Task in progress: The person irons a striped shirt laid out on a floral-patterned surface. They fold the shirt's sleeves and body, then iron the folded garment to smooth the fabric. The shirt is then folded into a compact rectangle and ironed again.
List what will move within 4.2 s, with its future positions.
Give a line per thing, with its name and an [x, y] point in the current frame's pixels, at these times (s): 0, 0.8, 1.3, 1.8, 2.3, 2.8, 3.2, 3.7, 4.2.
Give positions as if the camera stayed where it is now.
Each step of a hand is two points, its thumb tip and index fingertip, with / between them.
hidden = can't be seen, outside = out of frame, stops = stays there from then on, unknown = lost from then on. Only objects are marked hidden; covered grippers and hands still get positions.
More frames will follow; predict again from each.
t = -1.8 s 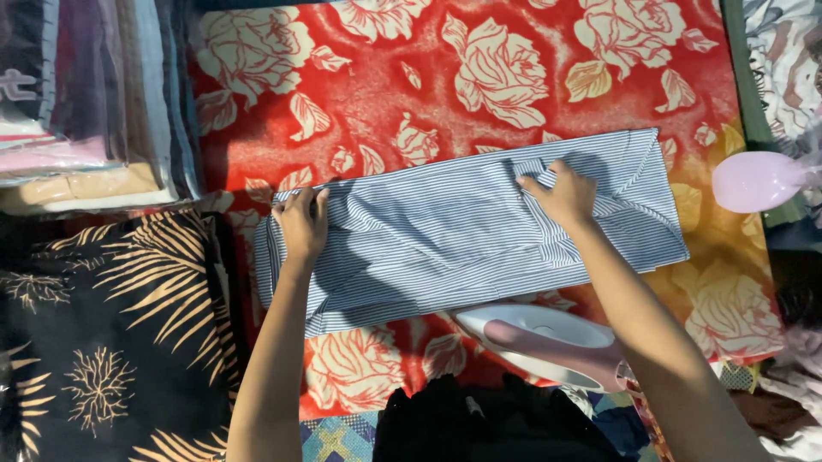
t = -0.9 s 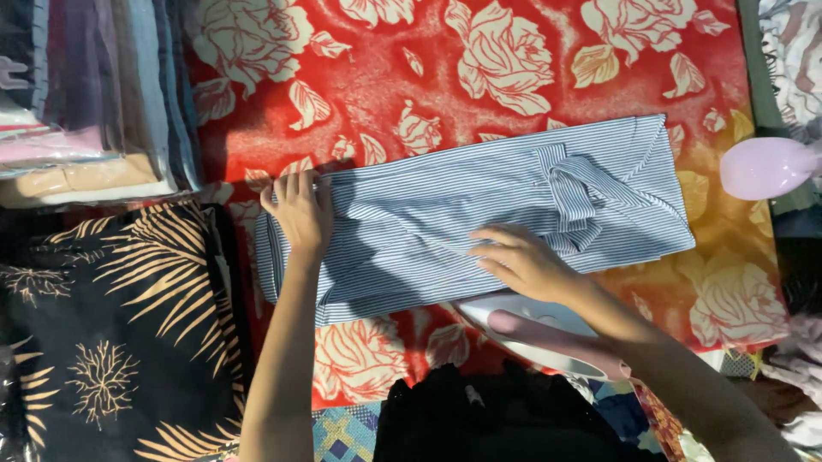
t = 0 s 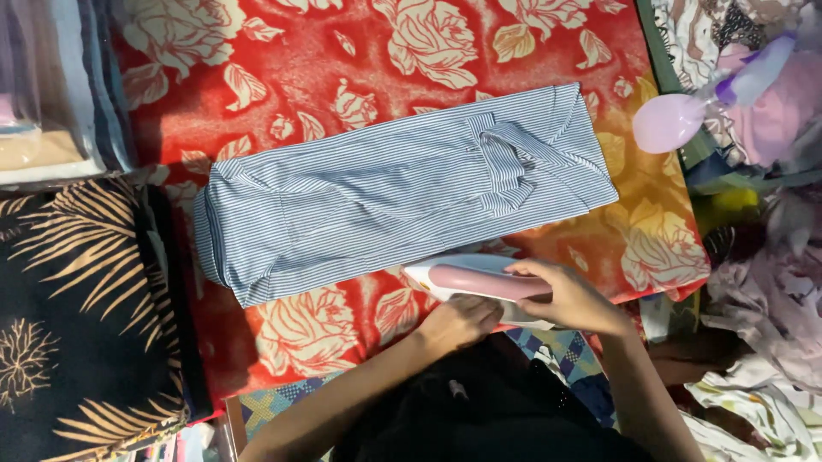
pink and white clothes iron: [485, 285] [474, 283] [477, 282] [479, 282] [484, 282] [462, 216] [460, 209] [456, 215] [578, 225]
left hand: [501, 316]/[499, 312] [491, 305]/[492, 297] [497, 304]/[494, 304] [496, 294]/[498, 291] [510, 302]/[510, 298] [463, 229]/[465, 198] [478, 222]/[452, 207] [473, 232]/[463, 201] [439, 210]/[410, 178]
right hand: [518, 310]/[508, 273] [500, 315]/[495, 287] [503, 312]/[498, 286] [503, 313]/[500, 283] [518, 310]/[522, 292] [479, 231]/[485, 222] [470, 229]/[477, 223] [473, 228]/[480, 227] [608, 231]/[611, 226]

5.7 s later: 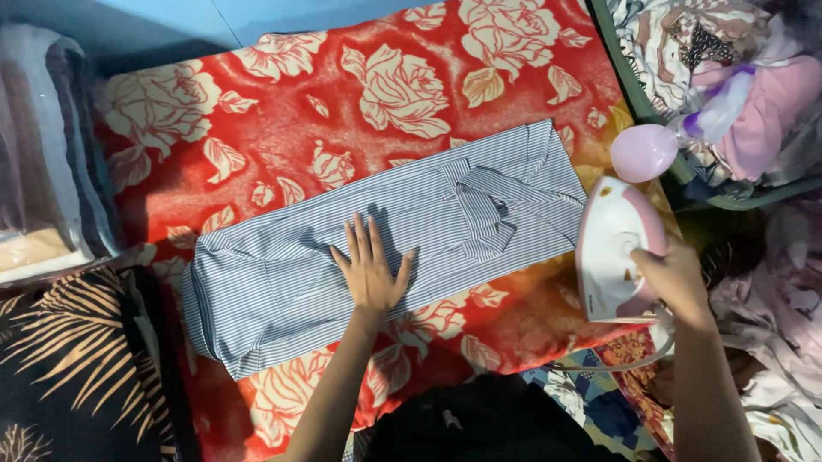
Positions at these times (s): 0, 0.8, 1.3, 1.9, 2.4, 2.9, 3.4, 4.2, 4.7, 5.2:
blue and white striped shirt: [388, 248] [388, 248] [394, 248] [395, 252] [388, 250] [392, 254] [253, 285] [410, 236] [410, 231] [408, 223]
pink and white clothes iron: [620, 254] [645, 248] stops
left hand: [416, 252]/[368, 218] [261, 371]/[213, 394] [289, 275]/[265, 244] [292, 290]/[257, 252] [333, 270]/[308, 231] [290, 369]/[253, 394] [121, 410]/[125, 412] [495, 279]/[493, 285] [500, 261]/[499, 264] [373, 261]/[325, 258]
right hand: [640, 257]/[647, 242] [312, 256]/[295, 246] [394, 291]/[392, 279] [410, 286]/[408, 283] [355, 275]/[369, 218] [239, 253]/[223, 227] [97, 227]/[75, 216] [449, 153]/[443, 139] [453, 160]/[447, 155] [533, 219]/[539, 218]

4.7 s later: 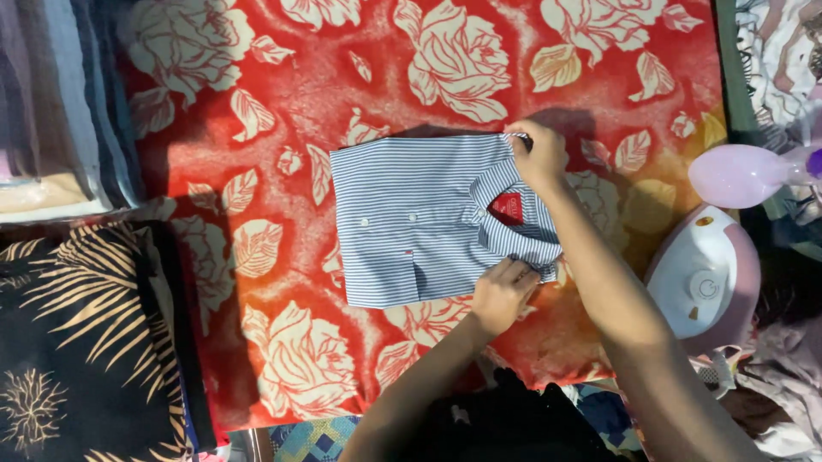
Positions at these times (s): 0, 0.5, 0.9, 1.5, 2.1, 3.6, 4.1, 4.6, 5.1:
blue and white striped shirt: [443, 221] [445, 227] [450, 225] [429, 178] [433, 190] [434, 209] [430, 219] stops
left hand: [538, 277]/[535, 278] [396, 258]/[342, 258] [372, 229]/[362, 228] [432, 273]/[415, 273] [359, 274]/[356, 277] [357, 296]/[349, 291] [440, 291]/[433, 251] [429, 283]/[387, 248] [443, 293]/[392, 245]
right hand: [510, 139]/[505, 132] [588, 236]/[596, 235] [512, 247]/[547, 240] [479, 101]/[497, 77] [506, 262]/[515, 257] [515, 275]/[517, 285] [441, 276]/[448, 243] [406, 198]/[398, 161] [335, 122]/[351, 114]

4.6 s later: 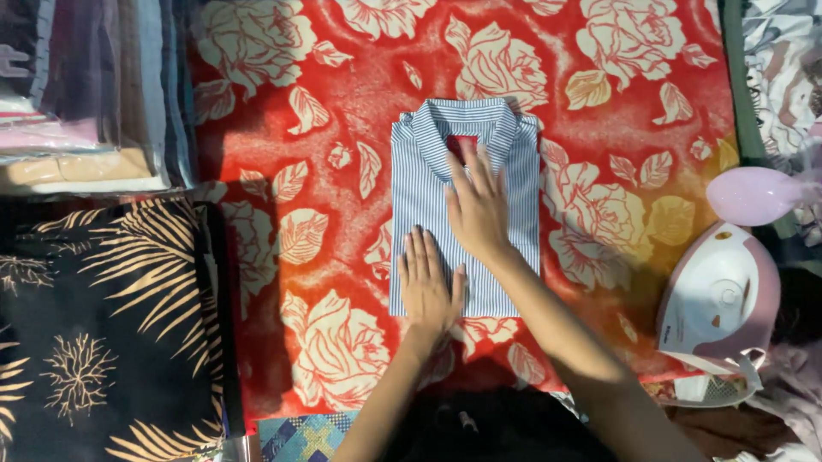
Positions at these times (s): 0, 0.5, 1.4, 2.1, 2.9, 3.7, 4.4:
pink and white clothes iron: [719, 298] [719, 298] [719, 298] [548, 290] [503, 257] [524, 288] [523, 280]
left hand: [463, 268]/[427, 233] [476, 278]/[430, 231] [463, 267]/[442, 230] [455, 258]/[456, 222] [456, 256]/[454, 222] [460, 260]/[457, 225] [442, 287]/[417, 250]
right hand: [449, 186]/[447, 152] [383, 124]/[399, 117] [600, 266]/[630, 244] [561, 275]/[567, 236] [500, 237]/[504, 195] [528, 266]/[531, 229] [523, 274]/[529, 227]

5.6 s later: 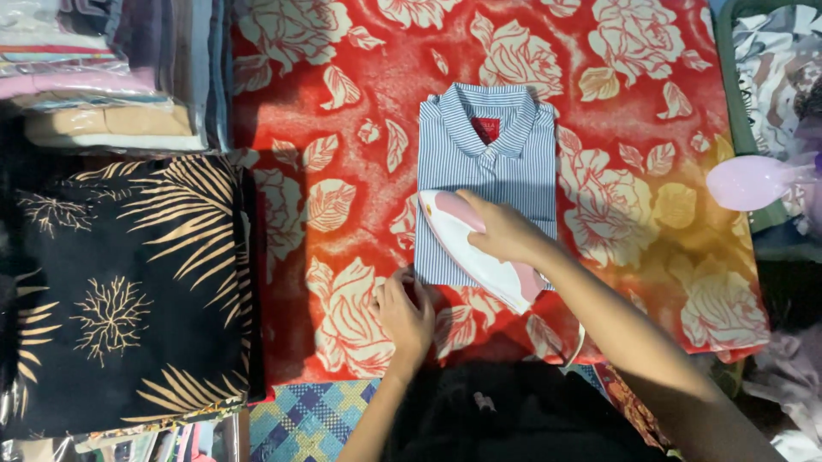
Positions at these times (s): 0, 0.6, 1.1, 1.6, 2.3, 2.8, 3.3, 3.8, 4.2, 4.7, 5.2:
pink and white clothes iron: [483, 249] [455, 201] [428, 167] [536, 165] [579, 210] [484, 164] [530, 133] [588, 184] [536, 261] [534, 240] [552, 202]
left hand: [419, 283]/[410, 269] [421, 303]/[422, 278] [425, 299]/[416, 278] [505, 277]/[476, 234] [501, 279]/[478, 237] [503, 281]/[481, 237] [499, 281]/[472, 237] [478, 270]/[465, 236] [474, 270]/[466, 237] [474, 270]/[466, 239] [482, 274]/[466, 239]
right hand: [472, 242]/[458, 195] [449, 180]/[451, 134] [420, 143]/[424, 96] [540, 146]/[536, 111] [582, 186]/[582, 155] [481, 149]/[464, 120] [536, 110]/[524, 83] [581, 163]/[583, 133] [526, 249]/[524, 208] [536, 217]/[538, 190] [563, 164]/[571, 140]

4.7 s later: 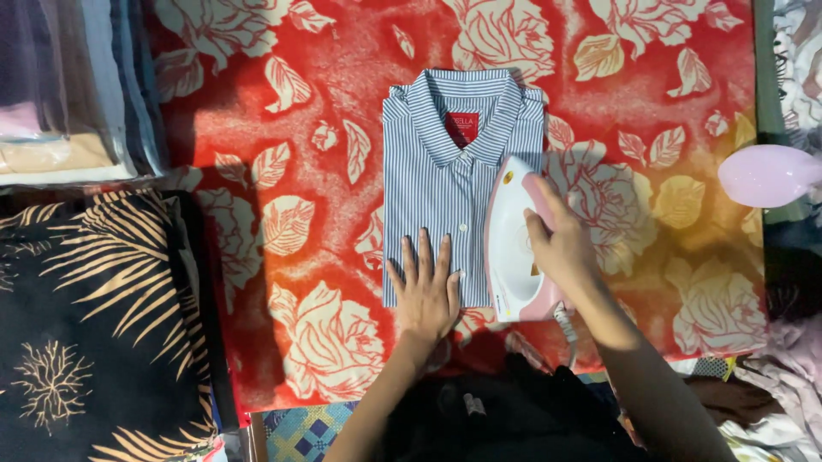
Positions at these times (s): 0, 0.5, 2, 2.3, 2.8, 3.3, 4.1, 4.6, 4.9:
pink and white clothes iron: [524, 244] [551, 192] [503, 115] [537, 130] [487, 258] [516, 289] [553, 228] [617, 196] [630, 196]
left hand: [456, 273]/[448, 238] [466, 276]/[449, 238] [470, 279]/[447, 239] [464, 284]/[430, 245] [411, 308]/[387, 279] [410, 306]/[387, 280] [474, 278]/[440, 237] [400, 226]/[371, 204] [403, 161]/[382, 142]
right hand: [527, 217]/[533, 182] [568, 145]/[580, 112] [507, 93]/[486, 44] [540, 108]/[529, 63] [473, 259]/[440, 234] [508, 303]/[481, 261] [550, 198]/[569, 162] [618, 146]/[649, 108] [523, 140]/[537, 129]

